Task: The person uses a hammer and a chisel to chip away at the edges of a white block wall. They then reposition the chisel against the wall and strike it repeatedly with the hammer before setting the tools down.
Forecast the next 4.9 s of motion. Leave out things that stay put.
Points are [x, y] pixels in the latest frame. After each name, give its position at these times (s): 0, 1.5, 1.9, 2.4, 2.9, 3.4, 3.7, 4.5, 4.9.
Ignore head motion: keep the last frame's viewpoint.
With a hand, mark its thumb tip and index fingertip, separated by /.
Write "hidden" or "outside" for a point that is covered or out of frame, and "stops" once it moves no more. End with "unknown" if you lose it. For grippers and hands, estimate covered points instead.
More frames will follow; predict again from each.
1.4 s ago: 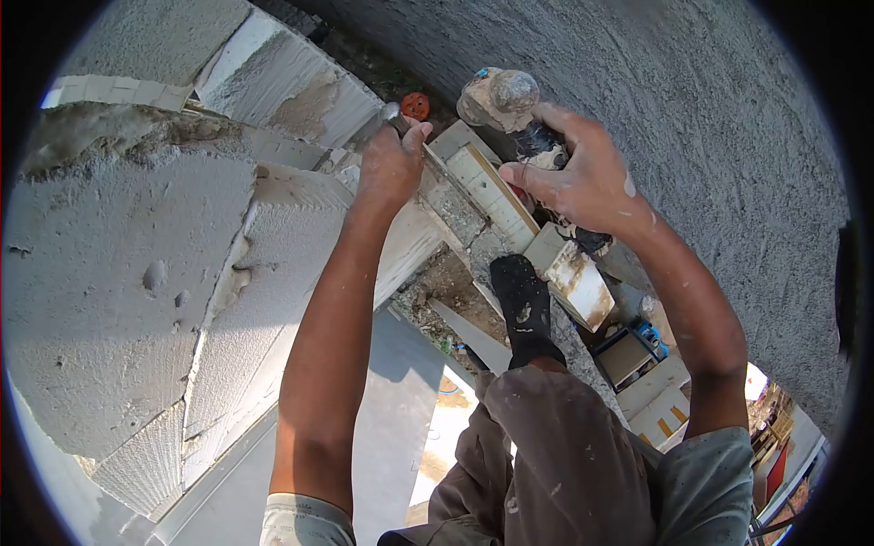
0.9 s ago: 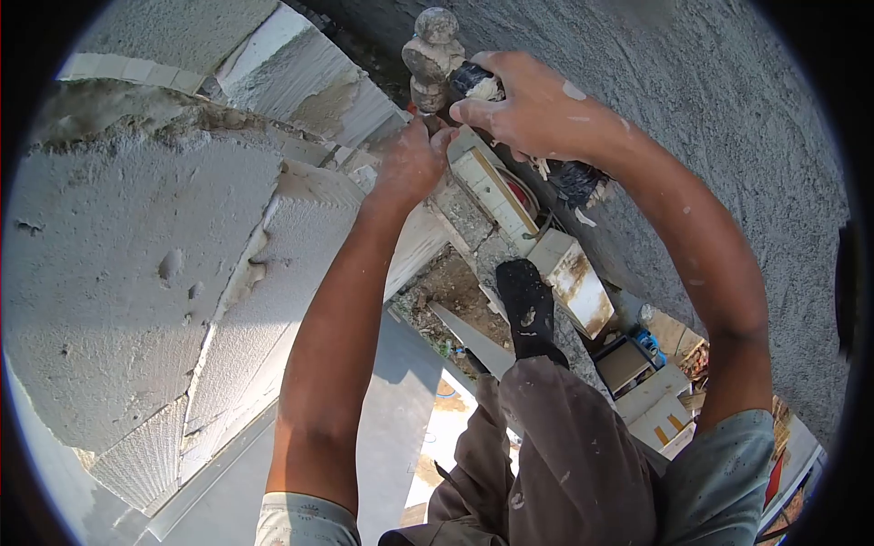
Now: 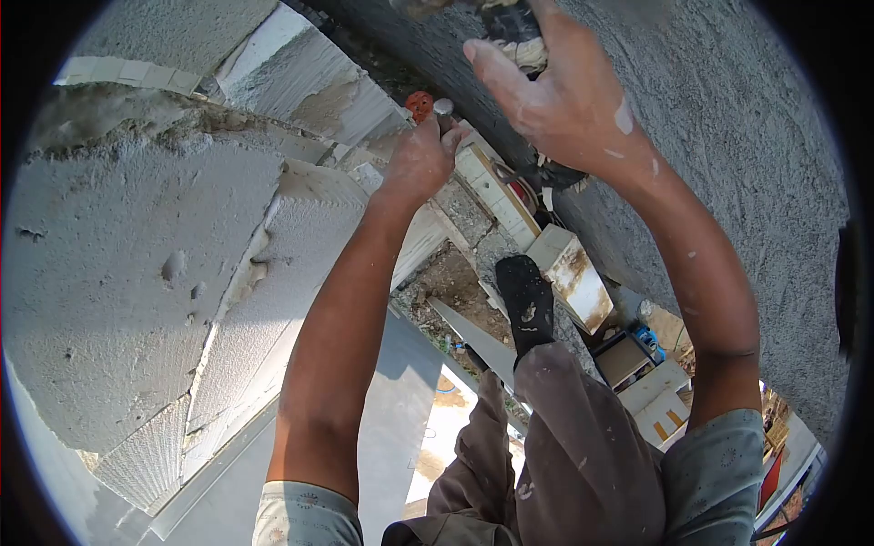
hammer with black taped handle: [516, 34] [545, 128] [580, 140] [548, 115] [551, 136] [581, 167] [591, 153] [623, 113] [563, 152]
steel chisel: [441, 117] [472, 188] [435, 165] [456, 147] [462, 153] [488, 239] [442, 135] [448, 141] [463, 175]
left hand: [461, 132]/[440, 132] [479, 192]/[468, 178] [456, 166]/[442, 164] [471, 155]/[454, 146] [470, 161]/[454, 153] [493, 230]/[487, 217] [465, 147]/[441, 142] [467, 158]/[447, 150] [474, 173]/[457, 171]
right hand: [469, 59]/[493, 24] [519, 152]/[533, 134] [545, 156]/[556, 145] [512, 120]/[531, 84] [522, 144]/[535, 123] [554, 183]/[563, 172] [557, 166]/[568, 158] [606, 64]/[602, 62] [540, 172]/[555, 169]

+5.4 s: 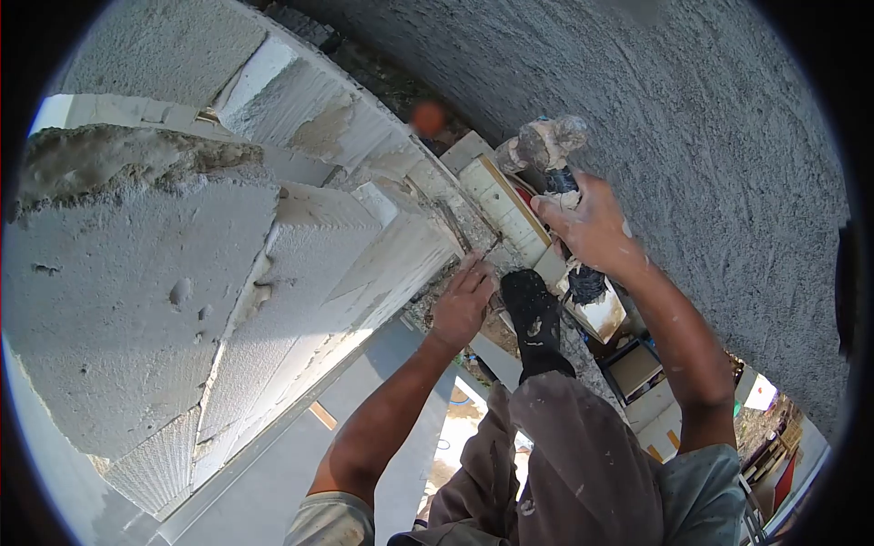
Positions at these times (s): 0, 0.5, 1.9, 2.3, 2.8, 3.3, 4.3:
hammer with black taped handle: [563, 183] [623, 137] [570, 185] [575, 169] [589, 148] [580, 115] [543, 143]
steel chisel: [449, 185] [431, 176] [426, 136] [431, 132] [438, 153] [440, 153] [425, 137]
left hand: [482, 289]/[492, 274] [455, 174]/[441, 175] [452, 143]/[435, 139] [458, 144]/[441, 139] [453, 158]/[440, 150] [451, 158]/[438, 150] [442, 144]/[433, 142]
right hand: [539, 204]/[555, 198] [557, 148]/[578, 127] [548, 206]/[563, 194] [542, 185]/[559, 176] [539, 169]/[556, 142] [522, 134]/[531, 117] [520, 161]/[535, 147]

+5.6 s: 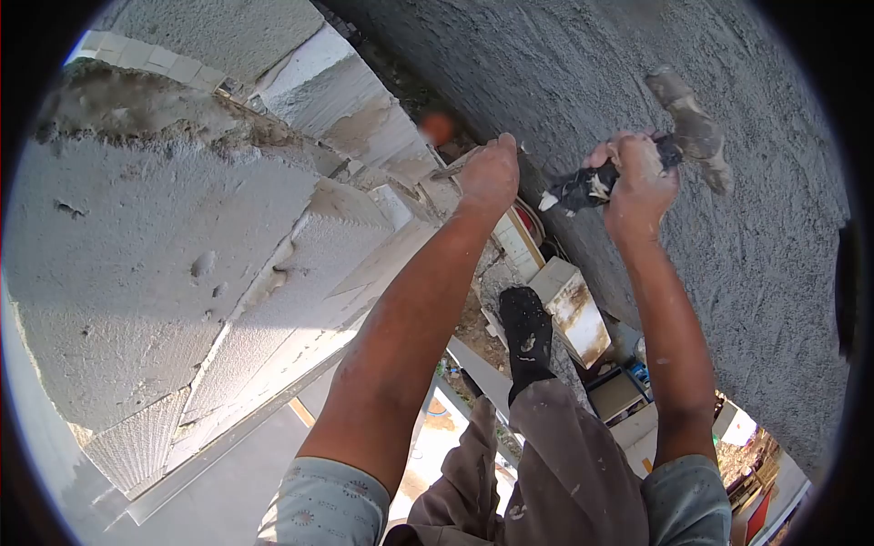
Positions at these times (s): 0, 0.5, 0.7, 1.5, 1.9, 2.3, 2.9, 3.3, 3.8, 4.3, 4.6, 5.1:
hammer with black taped handle: [653, 156] [621, 154] [603, 190] [589, 193] [597, 135] [621, 173] [600, 135] [608, 143] [577, 187] [627, 200] [555, 159] [573, 171]
steel chisel: [464, 167] [470, 161] [473, 174] [448, 147] [474, 146] [481, 148] [481, 148] [484, 152] [445, 140] [471, 145] [490, 149] [500, 150]
left hand: [506, 155]/[503, 152] [507, 150]/[503, 147] [502, 175]/[503, 165] [454, 156]/[460, 153] [475, 161]/[480, 155] [480, 164]/[483, 156] [479, 159]/[480, 153] [484, 167]/[483, 160] [455, 154]/[454, 150] [470, 156]/[468, 153] [485, 159]/[487, 152] [497, 161]/[495, 149]
right hand: [624, 132]/[629, 135] [580, 148]/[585, 150] [584, 201]/[591, 201] [569, 212]/[581, 199] [551, 138]/[560, 131] [601, 116]/[607, 115] [562, 147]/[572, 143] [636, 131]/[635, 133] [559, 206]/[569, 192] [611, 150]/[622, 147] [547, 147]/[557, 139] [555, 179]/[565, 180]

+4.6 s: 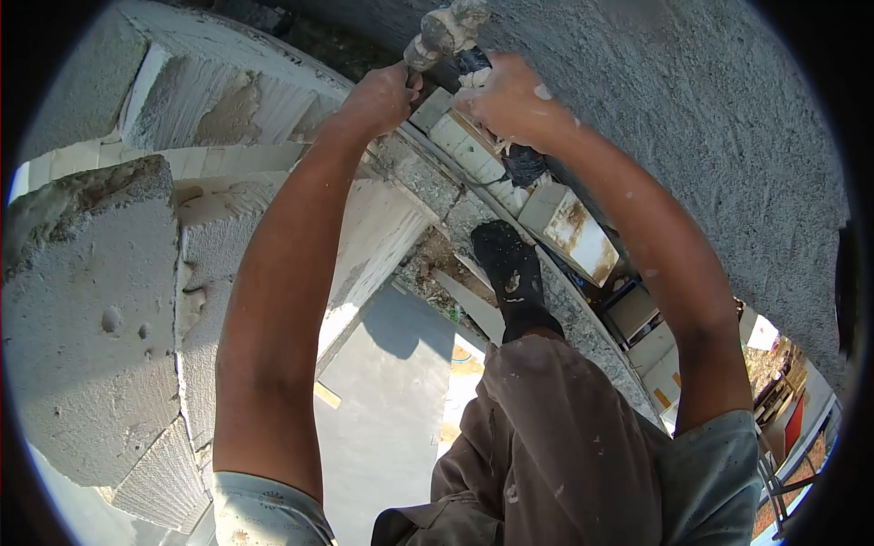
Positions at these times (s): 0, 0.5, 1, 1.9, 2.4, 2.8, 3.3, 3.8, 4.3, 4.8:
hammer with black taped handle: [474, 68] [503, 76] [501, 72] [553, 63] [482, 91] [459, 39] [459, 74] [513, 34] [444, 53] [457, 74]
steel chisel: [410, 82] [423, 80] [426, 84] [348, 96] [349, 102] [354, 101] [374, 133] [362, 120] [379, 118] [352, 106]
left hand: [408, 94]/[408, 86] [421, 92]/[417, 81] [423, 100]/[421, 90] [382, 105]/[368, 98] [374, 109]/[361, 106] [380, 107]/[364, 106] [391, 125]/[377, 119] [398, 123]/[380, 125] [401, 126]/[387, 121] [378, 113]/[368, 111]
right hand: [457, 57]/[471, 46] [482, 91]/[497, 90] [484, 98]/[502, 94] [524, 75]/[539, 77] [431, 69]/[448, 20] [419, 74]/[402, 31] [443, 104]/[459, 76] [478, 39]/[498, 29] [427, 85]/[428, 48] [443, 119]/[440, 63]

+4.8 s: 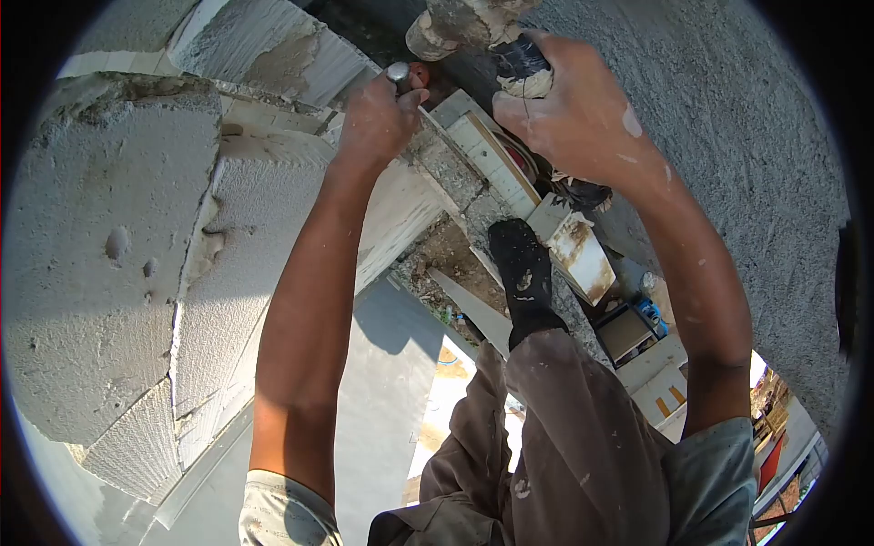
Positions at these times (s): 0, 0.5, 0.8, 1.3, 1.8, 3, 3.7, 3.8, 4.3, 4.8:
hammer with black taped handle: [522, 66] [474, 76] [599, 65] [546, 29] [556, 100] [457, 322] [401, 417] [403, 418] [398, 419] [296, 530]
steel chisel: [399, 82] [423, 107] [403, 95] [416, 102] [390, 77] [416, 380] [383, 487] [384, 489] [359, 448] [257, 544]
left hand: [424, 94]/[413, 90] [438, 111]/[429, 106] [426, 103]/[414, 101] [435, 117]/[425, 113] [407, 88]/[397, 85] [453, 343]/[438, 314] [392, 437]/[383, 434] [393, 435]/[385, 434] [392, 441]/[383, 440] outside/[251, 527]
right hand: [504, 103]/[505, 54] [481, 99]/[483, 59] outside [482, 101]/[491, 70] [544, 128]/[552, 99] [473, 354]/[463, 319] [400, 123]/[404, 125] [394, 120]/[393, 127] [435, 125]/[432, 120] outside/[288, 535]

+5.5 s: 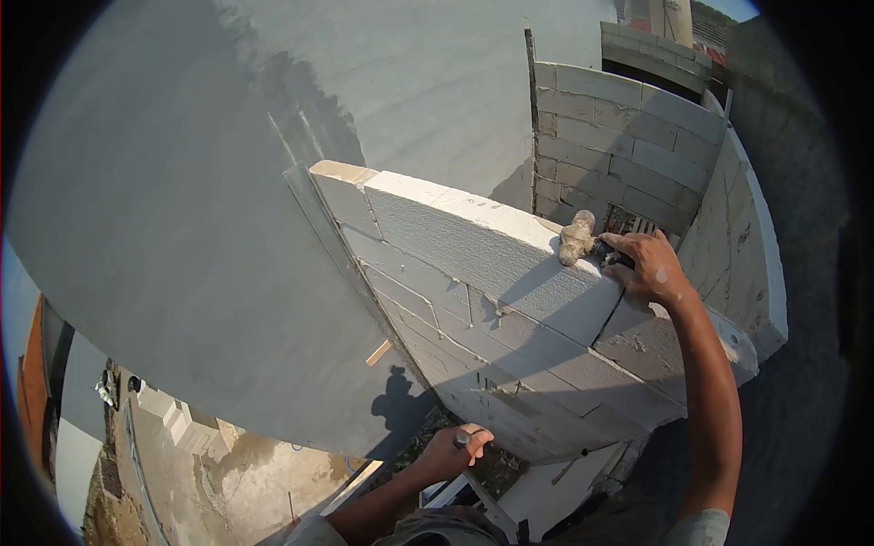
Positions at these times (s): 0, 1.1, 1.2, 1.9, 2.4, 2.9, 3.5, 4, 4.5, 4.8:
steel chisel: [462, 441] [512, 197] [506, 192] [486, 196] [481, 200] [488, 204] stops
left hand: [484, 433]/[487, 439] [526, 207]/[521, 202] [529, 202]/[518, 199] [534, 230]/[531, 208] [534, 233]/[530, 217] [535, 205]/[520, 208] [518, 198]/[504, 205] stops
right hand: [612, 273]/[608, 235] [601, 410]/[603, 381] [602, 412]/[604, 383] [601, 414]/[603, 387] [601, 417]/[602, 390] [604, 425]/[605, 399] [602, 434]/[605, 412] [560, 487]/[562, 476] [574, 481]/[583, 457] [573, 481]/[581, 456]

